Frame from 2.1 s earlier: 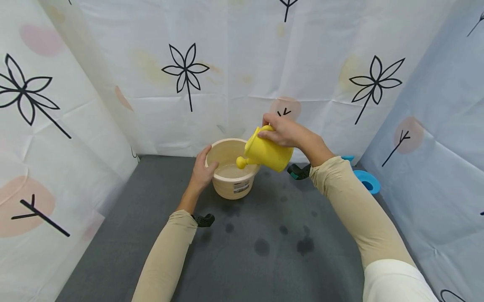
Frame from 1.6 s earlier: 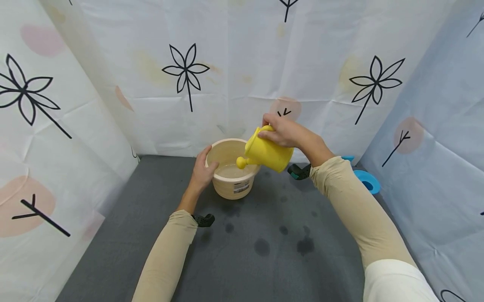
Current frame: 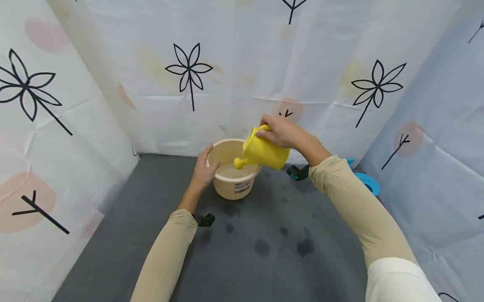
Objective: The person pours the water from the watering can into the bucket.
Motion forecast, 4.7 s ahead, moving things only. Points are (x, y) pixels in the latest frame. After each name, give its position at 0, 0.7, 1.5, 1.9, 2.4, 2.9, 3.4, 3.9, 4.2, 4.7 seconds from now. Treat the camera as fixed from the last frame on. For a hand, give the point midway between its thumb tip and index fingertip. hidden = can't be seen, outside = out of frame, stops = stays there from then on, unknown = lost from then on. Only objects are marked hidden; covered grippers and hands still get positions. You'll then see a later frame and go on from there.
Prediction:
yellow watering can: (265, 149) (264, 146) (263, 142) (263, 139) (262, 134) (261, 135) (263, 138) (265, 139) (268, 140) (274, 144)
right hand: (258, 132) (255, 128) (251, 124) (249, 119) (248, 113) (245, 117) (244, 121) (251, 121) (258, 120) (273, 124)

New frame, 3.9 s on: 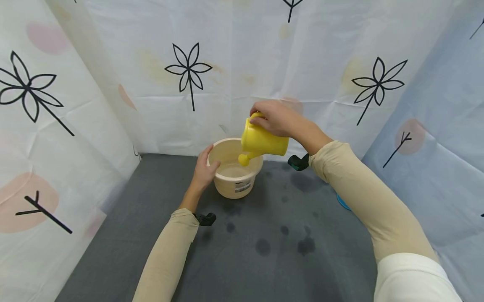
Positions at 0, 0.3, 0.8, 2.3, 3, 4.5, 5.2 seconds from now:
yellow watering can: (265, 138) (268, 139) (274, 143) (287, 164) (294, 172) (307, 181) (304, 182)
right hand: (250, 120) (258, 119) (272, 123) (307, 154) (315, 167) (324, 180) (311, 191)

